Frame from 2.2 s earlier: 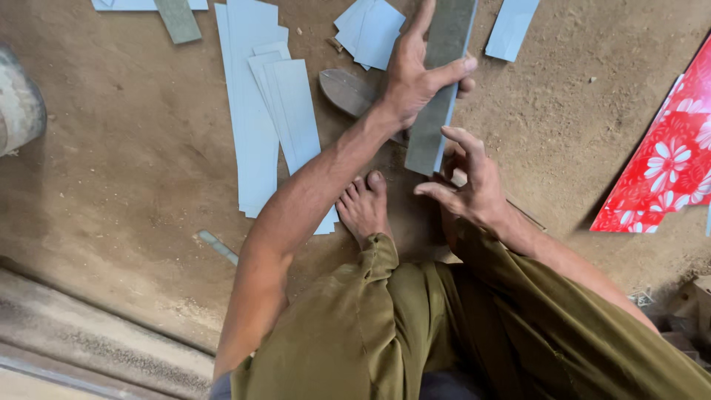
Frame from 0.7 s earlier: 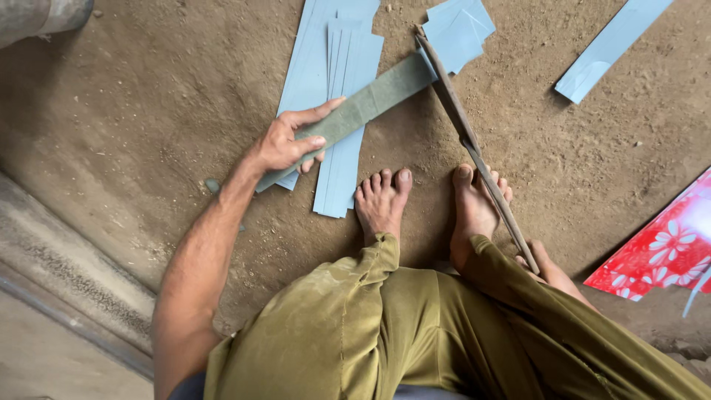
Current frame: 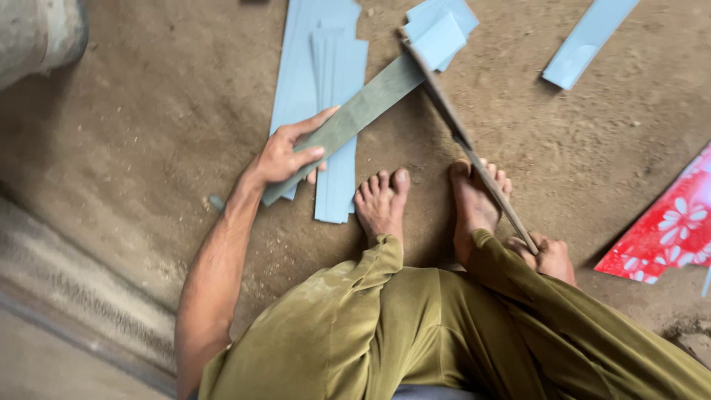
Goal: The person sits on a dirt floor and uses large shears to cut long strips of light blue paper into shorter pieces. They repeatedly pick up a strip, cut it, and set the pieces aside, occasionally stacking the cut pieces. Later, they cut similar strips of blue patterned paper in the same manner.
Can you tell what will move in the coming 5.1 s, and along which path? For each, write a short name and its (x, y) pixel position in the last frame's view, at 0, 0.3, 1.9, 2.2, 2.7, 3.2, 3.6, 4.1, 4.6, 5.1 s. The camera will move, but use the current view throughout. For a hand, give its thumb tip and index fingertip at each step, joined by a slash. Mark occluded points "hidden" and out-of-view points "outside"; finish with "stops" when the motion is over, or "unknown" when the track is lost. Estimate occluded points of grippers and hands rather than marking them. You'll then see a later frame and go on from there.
large metal shears: (462, 142) (440, 146) (443, 142) (443, 142) (443, 142) (449, 145) (464, 160) (461, 142) (460, 148) (475, 161)
long grey-green template strip: (347, 122) (314, 122) hidden (504, 9) (538, 52) (483, 56) (315, 74) (344, 122) (320, 126) (343, 114)
long light blue strip: (589, 40) (589, 40) outside outside (612, 13) (539, 16) outside (447, 41) outside outside
short light blue strip: (422, 58) (327, 110) hidden hidden hidden hidden hidden hidden hidden hidden
left hand: (321, 154)/(332, 110) (335, 163)/(306, 114) (118, 47)/outside (512, 54)/outside (554, 77)/outside (484, 73)/outside (292, 102)/(305, 52) (317, 154)/(328, 113) (330, 169)/(311, 113) (350, 160)/(332, 131)
right hand: (513, 247)/(519, 243) (518, 229)/(530, 215) (592, 29)/(577, 47) (519, 87)/(508, 90) (452, 189)/(488, 149) (478, 205)/(507, 176) (456, 170)/(475, 171) (500, 232)/(504, 221) (511, 244)/(523, 241) (442, 76)/(417, 39)

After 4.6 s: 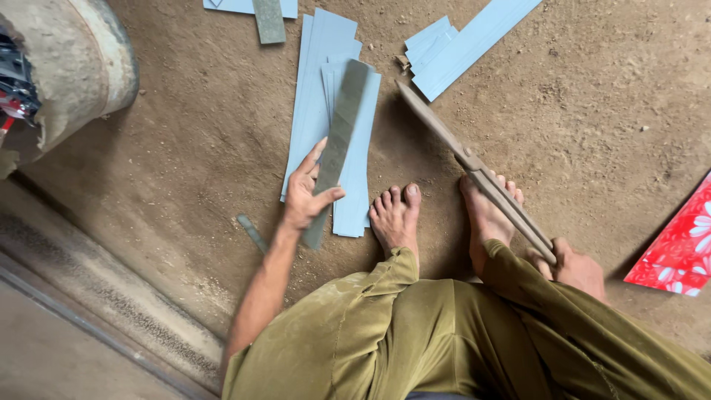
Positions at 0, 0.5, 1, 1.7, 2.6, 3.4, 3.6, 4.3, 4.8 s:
long grey-green template strip: (337, 150) (357, 138) (358, 138) (363, 140) (420, 94) (469, 96) (426, 65) (338, 131) (362, 146)
long light blue strip: (478, 40) (478, 40) (518, 74) (511, 77) (442, 119) (432, 71) (430, 61) (378, 49) (416, 82)
left hand: (347, 188)/(328, 139) (366, 179)/(347, 153) (353, 176)/(338, 154) (366, 166)/(333, 139) (430, 80)/(422, 43) (481, 78)/(455, 24) (418, 77)/(428, 19) (329, 151)/(328, 107) (352, 166)/(361, 126)
right hand: (533, 256)/(546, 252) (447, 97)/(421, 66) (477, 166)/(473, 148) (465, 159)/(465, 149) (436, 194)/(431, 177) (455, 212)/(466, 173) (515, 235)/(541, 210) (561, 255)/(549, 249) (547, 271)/(549, 249)

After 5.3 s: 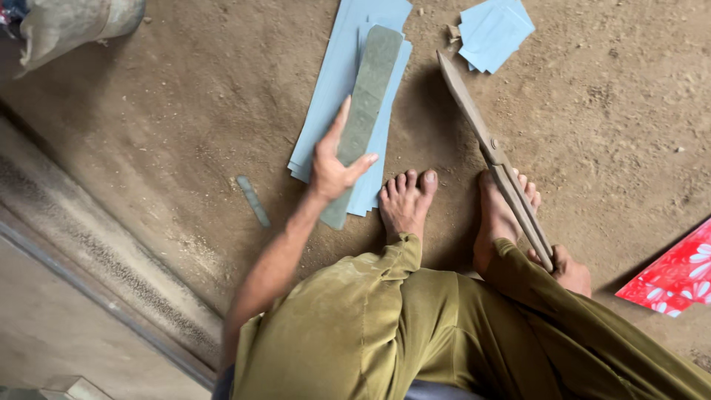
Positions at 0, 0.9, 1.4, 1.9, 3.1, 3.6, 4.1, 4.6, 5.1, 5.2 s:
large metal shears: (494, 158) (627, 78) (638, 77) stops
long grey-green template strip: (361, 124) (278, 129) stops
stack of blue strips with patterned backs: (379, 128) (362, 116) (396, 126) (508, 208) (436, 70) (425, 85) (439, 91) (428, 122) stops
pile of small light blue offcuts: (494, 32) outside hidden hidden hidden hidden hidden hidden hidden hidden
left hand: (374, 157)/(348, 97) (399, 133)/(356, 107) (406, 123)/(389, 97) (499, 172)/(498, 131) (460, 14)/outside (439, 23)/(427, 23) (431, 32)/(422, 3) (455, 171)/(446, 115) stops
right hand: (527, 254)/(543, 259) (573, 225)/(581, 235) (549, 190)/(560, 181) (445, 142)/(445, 115) (456, 140)/(468, 113) (435, 125)/(453, 76) (461, 101)/(456, 83) (440, 157)/(447, 114) stops

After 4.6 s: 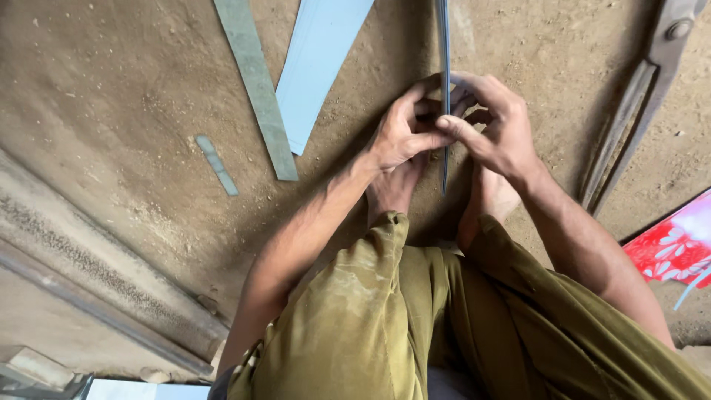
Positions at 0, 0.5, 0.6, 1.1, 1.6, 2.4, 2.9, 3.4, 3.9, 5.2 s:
right hand: (438, 123)/(450, 73) (441, 126)/(448, 75) (440, 125)/(447, 73) (442, 123)/(448, 73) (443, 120)/(449, 72) (444, 118)/(448, 71) (445, 117)/(449, 72) (445, 119)/(460, 61) (437, 113)/(453, 100) (445, 119)/(451, 100)

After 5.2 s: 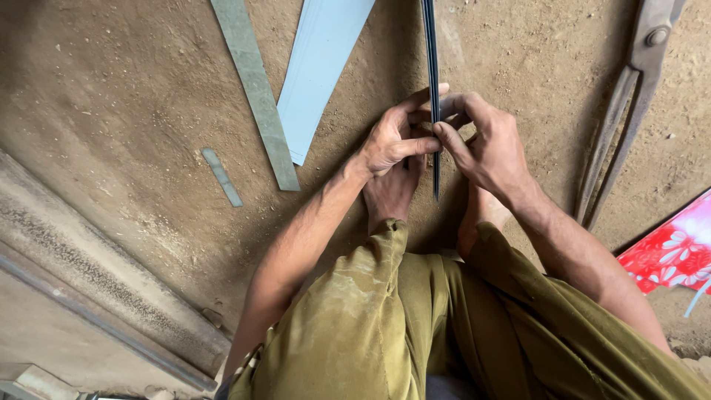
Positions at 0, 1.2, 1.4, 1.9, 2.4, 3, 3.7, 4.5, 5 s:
right hand: (440, 128)/(446, 110) (434, 133)/(440, 88) (434, 133)/(440, 88) (437, 129)/(441, 88) (438, 128)/(444, 87) (437, 128)/(443, 83) (438, 127)/(443, 87) (435, 131)/(442, 87) (450, 114)/(453, 89)

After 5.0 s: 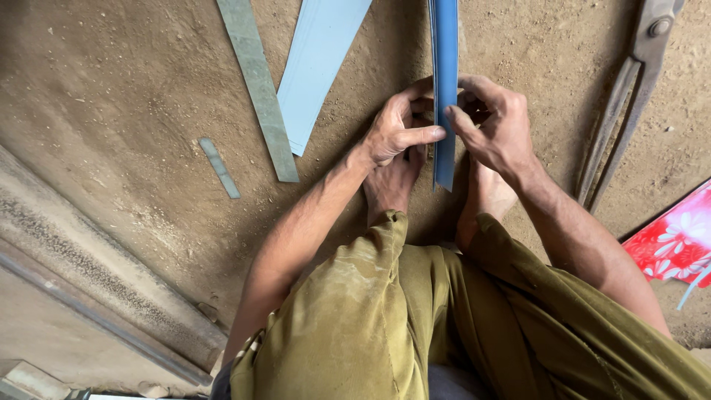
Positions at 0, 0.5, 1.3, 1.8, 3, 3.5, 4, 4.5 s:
stack of blue strips with patterned backs: (446, 78) (451, 72) (436, 66) (420, 69) (392, 25) (394, 30) (416, 50) (419, 54)
left hand: (442, 136)/(451, 79) (444, 137)/(451, 78) (444, 137)/(450, 74) (412, 143)/(452, 88) (400, 64)/(408, 44) (434, 64)/outside (431, 93)/outside (431, 93)/outside
right hand: (451, 105)/(454, 79) (467, 96)/(462, 76) (440, 118)/(442, 80) (458, 133)/(453, 142) (408, 148)/(411, 143) (416, 150)/(422, 141) (420, 178)/(423, 120) (426, 181)/(426, 116)

